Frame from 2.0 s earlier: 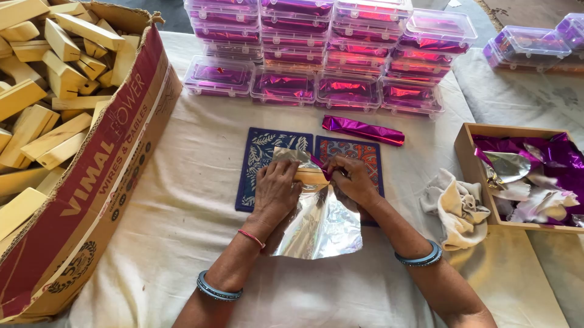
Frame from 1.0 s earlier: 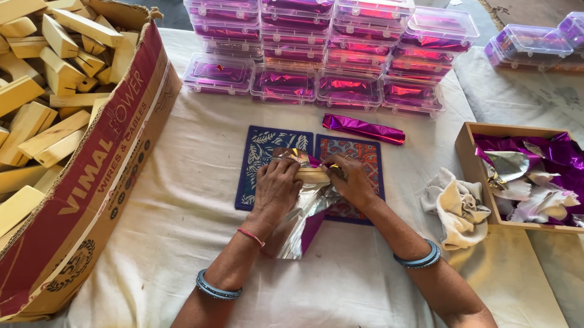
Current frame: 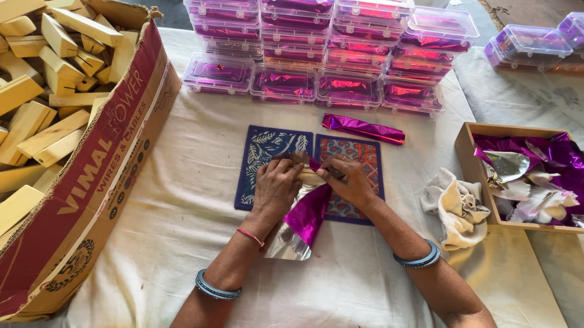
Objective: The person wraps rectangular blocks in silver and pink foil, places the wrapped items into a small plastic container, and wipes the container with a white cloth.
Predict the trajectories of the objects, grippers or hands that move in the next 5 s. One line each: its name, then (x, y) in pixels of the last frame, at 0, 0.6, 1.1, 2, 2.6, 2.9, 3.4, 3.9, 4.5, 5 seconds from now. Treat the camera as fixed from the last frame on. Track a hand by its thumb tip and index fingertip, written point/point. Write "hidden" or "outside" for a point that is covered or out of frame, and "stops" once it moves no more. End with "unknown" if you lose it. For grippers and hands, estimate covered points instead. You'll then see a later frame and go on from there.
left hand: (301, 184)/(302, 164) (298, 184)/(294, 156) (298, 185)/(297, 149) (297, 181)/(299, 167) (301, 178)/(304, 170) (300, 179)/(303, 155) (298, 178)/(303, 170) (305, 181)/(304, 178) stops
right hand: (320, 171)/(322, 169) (319, 175)/(320, 167) (316, 181)/(317, 168) (320, 183)/(316, 178) (320, 185)/(314, 178) (318, 182)/(315, 177) (320, 184)/(318, 179) (321, 186)/(318, 179) (322, 190)/(320, 182) (328, 190)/(323, 167)

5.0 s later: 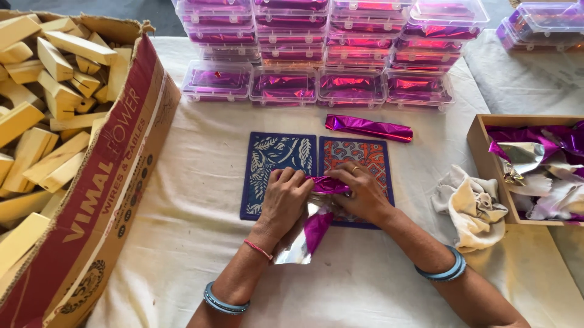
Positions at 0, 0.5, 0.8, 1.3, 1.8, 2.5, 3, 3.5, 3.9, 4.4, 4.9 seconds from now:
pink and silver foil sheet: (314, 214) (321, 210) (319, 215) (336, 190) (332, 183) (333, 185) (342, 188) (344, 192) (345, 187) (343, 196) (341, 193)
rectangular wooden block: hidden hidden hidden (329, 170) (336, 167) (333, 167) (341, 171) stops
left hand: (306, 190)/(309, 185) (305, 190)/(309, 183) (310, 194)/(311, 186) (332, 192)/(333, 177) (325, 207)/(324, 198) (326, 207)/(324, 197) (335, 196)/(333, 170) stops
right hand: (333, 196)/(326, 173) (351, 190)/(339, 174) (326, 195)/(327, 173) (347, 178)/(349, 165) (356, 177)/(351, 159) (359, 175)/(359, 170) (361, 177)/(359, 170) (378, 176)/(366, 171) (361, 170)/(362, 160) (364, 171)/(364, 162) (354, 163)/(357, 156)

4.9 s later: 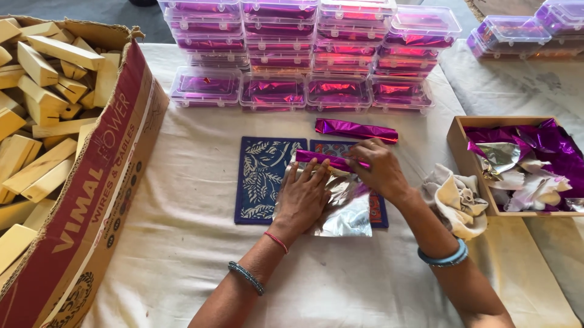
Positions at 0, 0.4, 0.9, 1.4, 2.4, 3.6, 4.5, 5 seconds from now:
left hand: (330, 192)/(327, 169) (330, 192)/(329, 171) (326, 191)/(327, 175) (319, 179)/(326, 155) (316, 182)/(321, 163) (310, 178)/(308, 173) (302, 170)/(296, 161) (302, 171)/(297, 167)
right hand: (348, 161)/(350, 154) (344, 167)/(344, 156) (344, 170)/(345, 157) (344, 172)/(345, 161) (341, 178)/(347, 164) (339, 179)/(338, 162) (335, 184)/(331, 170) (334, 184)/(333, 165)

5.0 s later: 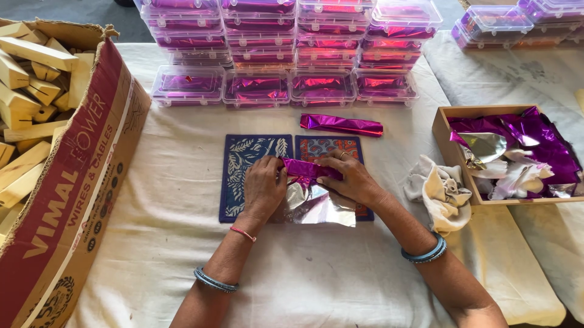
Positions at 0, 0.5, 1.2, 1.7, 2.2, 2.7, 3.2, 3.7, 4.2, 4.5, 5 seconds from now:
left hand: (286, 169)/(281, 166) (286, 171)/(282, 167) (302, 177)/(293, 148) (295, 177)/(301, 165) (297, 187)/(301, 172) (301, 189)/(300, 176) (301, 187)/(299, 173) stops
right hand: (319, 181)/(317, 163) (319, 182)/(319, 166) (323, 181)/(318, 165) (319, 182)/(319, 175) stops

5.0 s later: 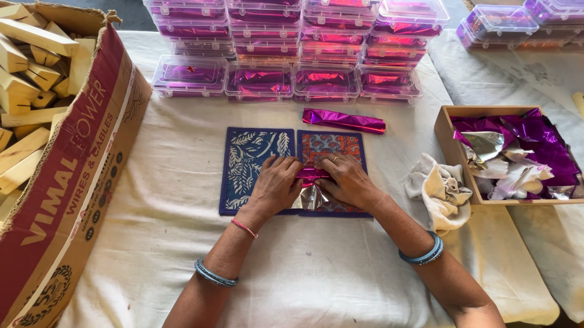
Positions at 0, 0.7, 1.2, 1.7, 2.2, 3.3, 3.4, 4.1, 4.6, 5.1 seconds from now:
pink and silver foil sheet: (310, 184) (311, 188) (309, 191) (308, 191) (309, 192) (315, 191) (317, 190) (322, 174) (328, 175) (334, 181)
left hand: (300, 181)/(299, 167) (301, 187)/(300, 176) (299, 194)/(298, 181) (299, 198)/(300, 182) (299, 197)/(300, 181) (303, 197)/(304, 180) (304, 195)/(303, 179) (298, 182)/(296, 169) (304, 187)/(302, 169) (313, 186)/(322, 174)
right hand: (318, 182)/(320, 167) (318, 191)/(313, 170) (321, 198)/(314, 182) (316, 198)/(309, 173) (320, 203)/(309, 178) (326, 199)/(312, 178) (322, 198)/(310, 175) (338, 180)/(330, 141) (356, 153)/(350, 136) (344, 171)/(339, 159)

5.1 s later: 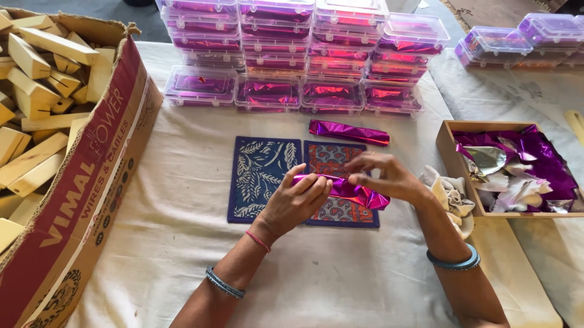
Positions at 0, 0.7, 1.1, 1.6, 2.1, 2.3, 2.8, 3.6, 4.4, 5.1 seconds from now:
pink and silver foil sheet: (341, 190) (333, 174) (326, 181) (327, 209) (323, 195) stops
left hand: (320, 194)/(330, 182) (308, 184)/(312, 169) (312, 190)/(309, 175) (326, 210)/(318, 205) (317, 200)/(308, 187) (312, 196)/(307, 185) stops
right hand: (351, 180)/(346, 169) (354, 172)/(353, 163) (338, 184)/(334, 172) (336, 194)/(336, 183) (334, 192)/(329, 178) stops

